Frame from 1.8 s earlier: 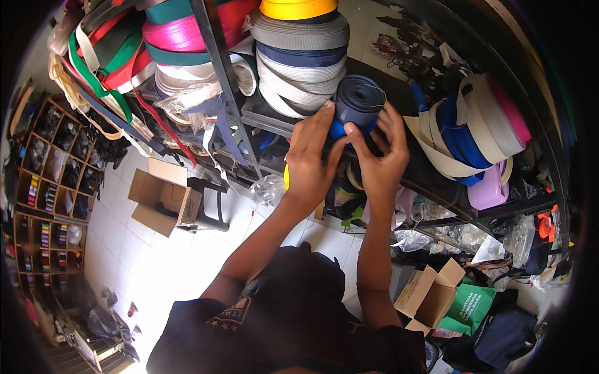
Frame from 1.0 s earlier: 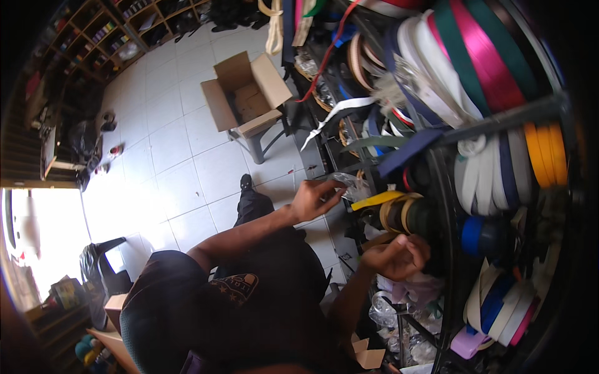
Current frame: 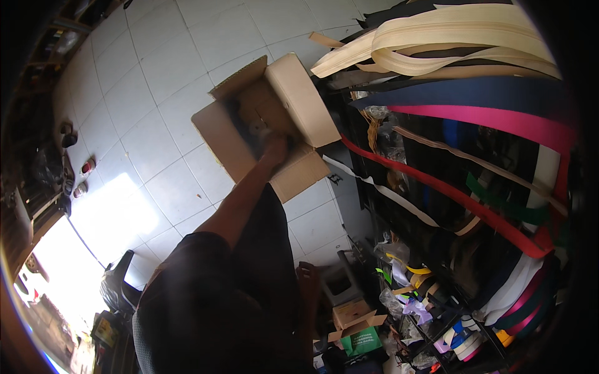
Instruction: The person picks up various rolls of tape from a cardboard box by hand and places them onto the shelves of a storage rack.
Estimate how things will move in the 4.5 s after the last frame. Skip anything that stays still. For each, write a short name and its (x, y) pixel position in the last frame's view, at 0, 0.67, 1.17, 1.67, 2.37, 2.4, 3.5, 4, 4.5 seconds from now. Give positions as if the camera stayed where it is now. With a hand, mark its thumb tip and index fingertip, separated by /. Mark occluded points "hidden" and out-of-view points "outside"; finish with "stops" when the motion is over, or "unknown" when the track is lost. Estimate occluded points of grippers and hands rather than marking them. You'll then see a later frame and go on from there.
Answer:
light gray tape roll: hidden hidden (259, 140) (305, 152) (415, 325) (418, 328) (472, 337) stops
left hand: (281, 141)/(283, 136) (273, 140)/(273, 135) (268, 143)/(267, 135) (298, 152)/(296, 137) (408, 317)/(419, 299) (411, 320)/(422, 303) (452, 330)/(466, 329) (441, 330)/(445, 326) (300, 216)/(305, 216)
right hand: (298, 268)/(300, 263) (289, 275)/(292, 271) (293, 269)/(295, 265) (308, 163)/(323, 146) (391, 329)/(426, 321) (392, 332)/(428, 327) (468, 332)/(479, 330) (466, 339)/(476, 329) (391, 301)/(391, 292)

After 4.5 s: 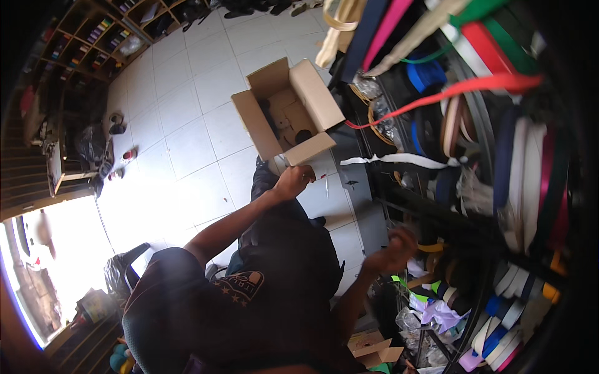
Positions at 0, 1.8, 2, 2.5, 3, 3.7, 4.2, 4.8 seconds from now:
navy tape roll: (302, 137) (302, 137) (302, 137) (295, 140) (298, 102) (234, 133) (242, 204) outside
left hand: (308, 177)/(313, 179) (294, 135)/(296, 131) (292, 135)/(293, 129) (300, 144)/(302, 141) (299, 124)/(302, 109) (276, 139)/(298, 92) (294, 140)/(324, 112) (321, 330)/(390, 288)
right hand: (398, 240)/(398, 234) (268, 236)/(272, 235) (270, 233)/(274, 232) (263, 234)/(269, 233) (289, 176)/(301, 167) (307, 147)/(325, 107) (382, 273)/(416, 260) (323, 320)/(361, 310)

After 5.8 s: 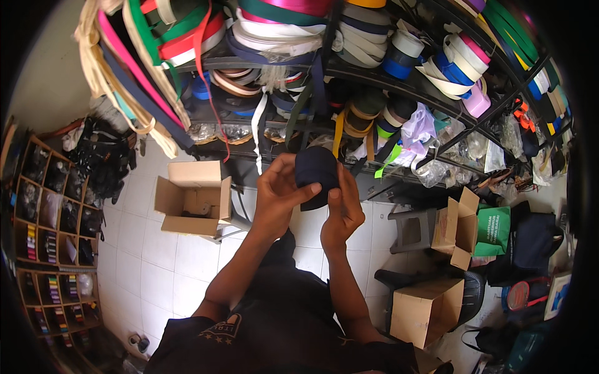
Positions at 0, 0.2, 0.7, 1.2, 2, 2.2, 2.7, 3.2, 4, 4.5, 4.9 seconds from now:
navy tape roll: (316, 171) (343, 151) (380, 122) (415, 113) (467, 106) (465, 105) (465, 103) (463, 102) hidden hidden hidden
left hand: (321, 188)/(310, 158) (345, 168)/(336, 145) (381, 131)/(381, 110) (413, 123)/(406, 106) (465, 120)/(460, 99) (462, 115)/(459, 96) (456, 115)/(460, 97) (400, 153)/(399, 147) (261, 278)/(260, 274) (235, 239)/(234, 238) (219, 225)/(218, 223)
right hand: (332, 189)/(340, 164) (355, 164)/(362, 144) (388, 125)/(389, 111) (424, 126)/(428, 118) (461, 112)/(472, 109) (459, 111)/(469, 107) (460, 111)/(468, 107) (423, 140)/(429, 140) (253, 248)/(250, 242) (217, 210)/(215, 202) (218, 213)/(214, 204)

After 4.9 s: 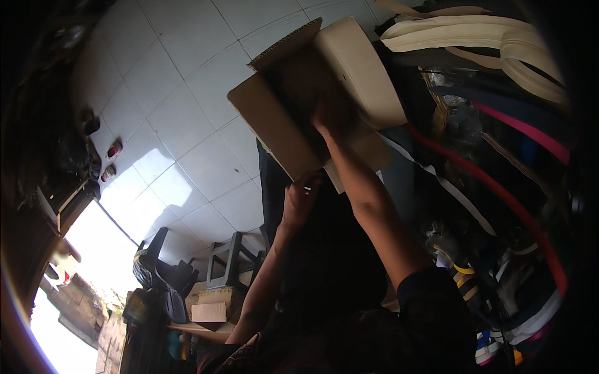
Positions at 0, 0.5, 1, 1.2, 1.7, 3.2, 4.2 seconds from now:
small gray tape roll: hidden hidden (337, 200) (323, 208) (326, 167) (349, 228) hidden
large black tape roll: hidden hidden hidden hidden (284, 115) (369, 258) (401, 336)
left hand: (317, 182)/(317, 176) (292, 158)/(297, 150) (312, 123)/(310, 106) (302, 117)/(301, 99) (302, 118)/(298, 97) (367, 265)/(375, 240) (403, 337)/(423, 325)
right hand: (307, 106)/(313, 91) (315, 119)/(321, 113) (325, 205)/(341, 196) (312, 211)/(325, 205) (316, 168)/(333, 163) (395, 264)/(400, 261) (416, 339)/(420, 334)

